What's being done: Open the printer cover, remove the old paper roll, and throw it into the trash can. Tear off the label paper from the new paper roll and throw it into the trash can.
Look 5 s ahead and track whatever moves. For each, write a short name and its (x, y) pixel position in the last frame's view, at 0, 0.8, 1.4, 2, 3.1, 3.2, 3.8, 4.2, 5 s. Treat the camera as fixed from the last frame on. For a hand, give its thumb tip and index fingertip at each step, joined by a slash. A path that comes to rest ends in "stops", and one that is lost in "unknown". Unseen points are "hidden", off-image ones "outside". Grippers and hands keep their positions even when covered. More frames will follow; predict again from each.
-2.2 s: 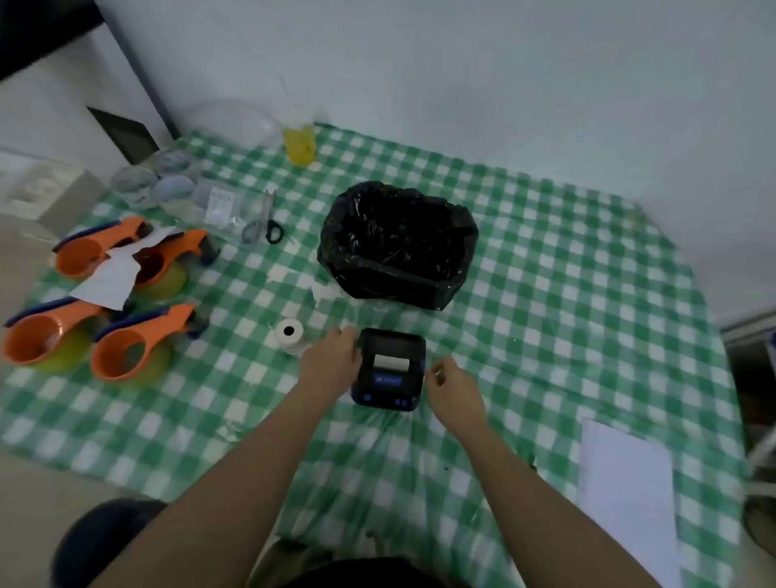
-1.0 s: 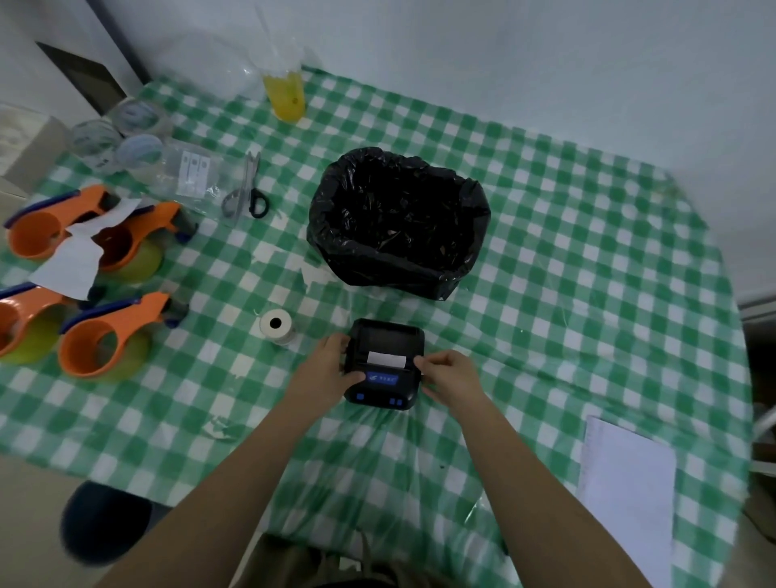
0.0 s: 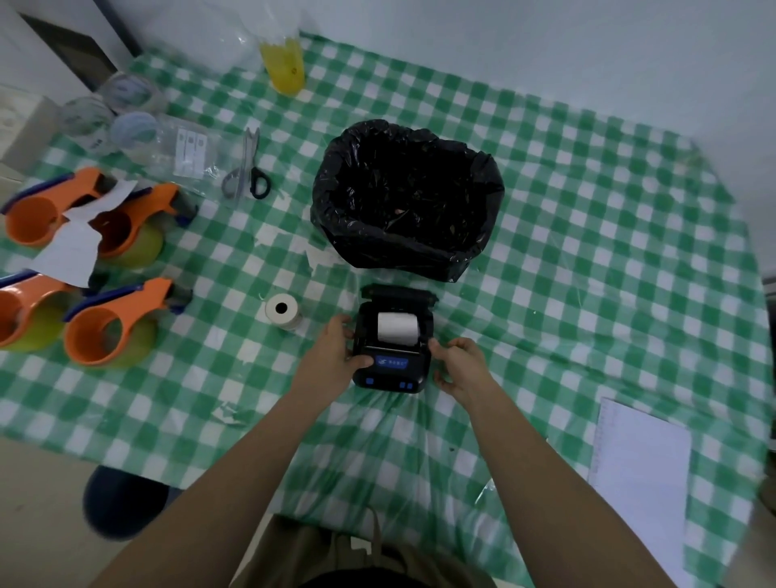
old curled white paper roll: (398, 327) (394, 321) (385, 213) (400, 188) (377, 205) stops
new white paper roll: (283, 310) (283, 310) (296, 302) (309, 293) (342, 280) (351, 273) (373, 258) (364, 265) (382, 282)
red-bordered white label sticker: hidden hidden hidden hidden (340, 281) (351, 275) (379, 253) (376, 262) (405, 299)
left hand: (369, 356)/(349, 319) (347, 339)/(351, 317) (319, 294)/(324, 284) (300, 297)/(303, 281) (327, 273)/(318, 268) (336, 268)/(334, 263) (346, 249)/(364, 240) (349, 252)/(359, 233) (386, 288)/(369, 254)
right hand: (428, 342)/(446, 346) (408, 330)/(412, 330) (415, 150)/(417, 151) (401, 207)/(412, 189) (368, 287)/(361, 264) (364, 282)/(354, 256) (393, 268)/(379, 256) (386, 287)/(382, 269) (417, 324)/(408, 309)

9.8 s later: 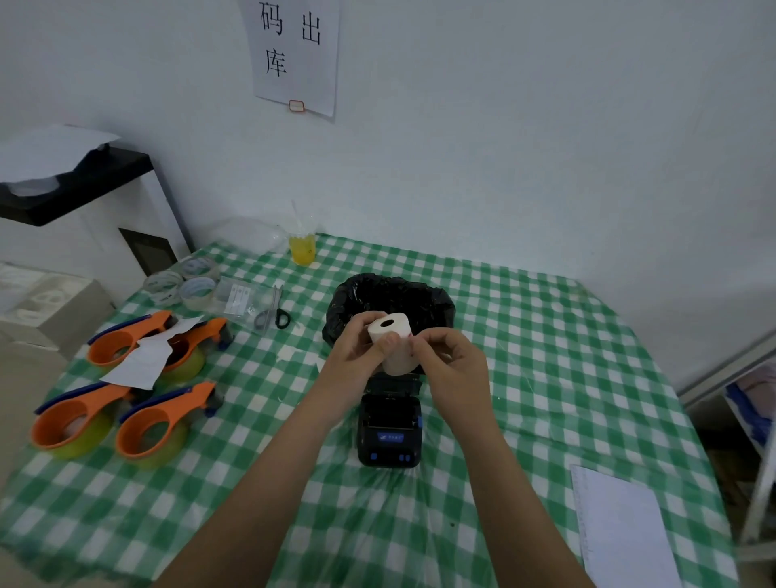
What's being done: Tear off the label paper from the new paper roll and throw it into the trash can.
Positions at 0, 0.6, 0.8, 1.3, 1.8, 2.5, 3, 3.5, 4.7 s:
new white paper roll: (393, 343) (388, 343) (388, 344) (387, 347) (387, 352) (383, 343) (403, 320) (404, 318) (403, 335)
red-bordered white label sticker: (409, 343) (407, 343) (407, 344) (408, 346) (408, 351) (399, 334) (406, 314) stops
left hand: (393, 333)/(392, 316) (385, 335)/(387, 317) (385, 334)/(388, 318) (380, 334)/(386, 318) (380, 336)/(388, 322) (370, 324)/(385, 317) (377, 323)/(393, 293) (380, 313)/(394, 287) (395, 304)/(404, 311)
right hand: (415, 338)/(411, 340) (416, 339)/(405, 344) (415, 339)/(406, 345) (418, 337)/(409, 343) (419, 338)/(411, 347) (412, 341)/(397, 331) (404, 343)/(411, 308) (417, 327)/(418, 293) (416, 325)/(401, 323)

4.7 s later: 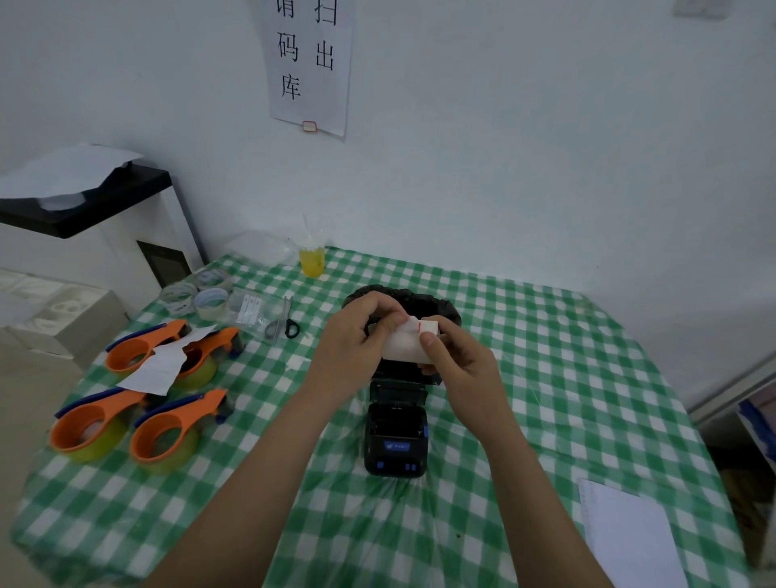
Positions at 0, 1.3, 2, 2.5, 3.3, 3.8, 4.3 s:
new white paper roll: (410, 342) (405, 346) (402, 345) (403, 339) (412, 324) (437, 323) (439, 324)
red-bordered white label sticker: (409, 324) (400, 322) (398, 319) (396, 313) (394, 300) (390, 316) (381, 326)
left hand: (402, 312)/(411, 319) (389, 304)/(397, 311) (381, 306)/(389, 308) (380, 304)/(387, 306) (383, 294)/(391, 296) (391, 306)/(388, 306) (382, 315)/(384, 314)
right hand: (423, 332)/(407, 330) (417, 340)/(404, 329) (415, 339)/(406, 327) (414, 336)/(407, 324) (419, 323)/(416, 312) (444, 322)/(441, 318) (447, 324)/(445, 318)

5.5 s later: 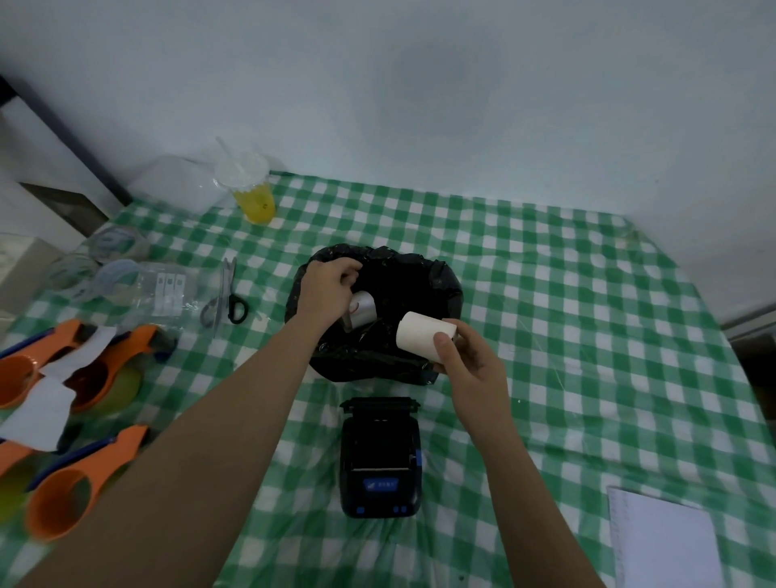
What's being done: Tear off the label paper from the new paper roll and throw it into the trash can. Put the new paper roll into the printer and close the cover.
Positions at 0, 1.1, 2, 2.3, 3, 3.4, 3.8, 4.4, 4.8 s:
new white paper roll: (426, 336) (409, 423) (398, 477) (395, 466) (383, 447) (378, 451) (381, 449) stops
left hand: (344, 280)/(358, 269) (430, 453)/(398, 387) (362, 486)/(371, 448) (381, 457)/(380, 428) (372, 446)/(365, 431) (377, 484)/(367, 459) (365, 465)/(365, 458) (375, 464)/(374, 457) (345, 423)/(355, 402)
right hand: (437, 335)/(435, 323) (413, 433)/(428, 425) (409, 476)/(413, 463) (399, 462)/(396, 446) (399, 446)/(406, 425) (390, 451)/(397, 430) (386, 451)/(398, 430) (397, 470)/(396, 465) (394, 474)/(394, 467)

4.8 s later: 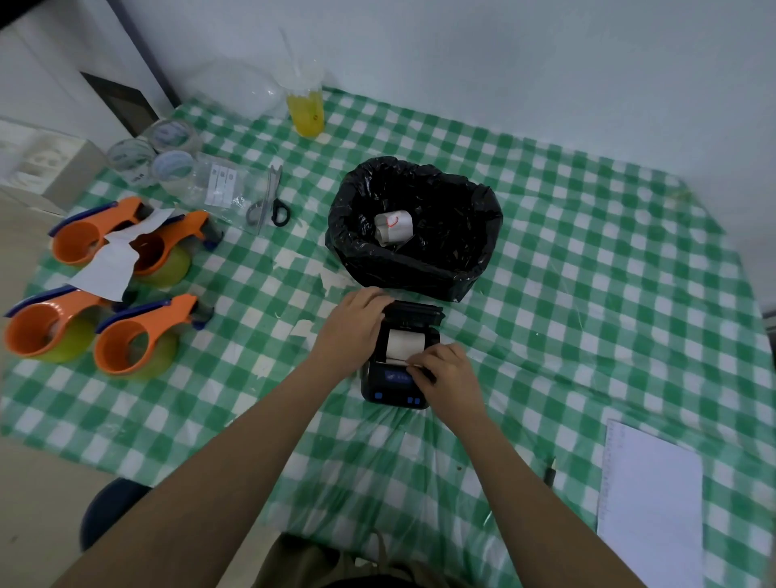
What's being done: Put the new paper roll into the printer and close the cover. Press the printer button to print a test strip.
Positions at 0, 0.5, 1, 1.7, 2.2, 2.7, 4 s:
left hand: (377, 315)/(387, 300) (386, 320)/(393, 308) (371, 351)/(385, 340) (389, 348)/(377, 330) (388, 347)/(369, 328) (376, 399)/(372, 365) (378, 399)/(369, 373)
right hand: (413, 370)/(413, 366) (411, 371)/(410, 370) (411, 362)/(412, 357) (424, 352)/(446, 352) (423, 352)/(443, 357) (436, 400)/(433, 403) (445, 410)/(439, 412)

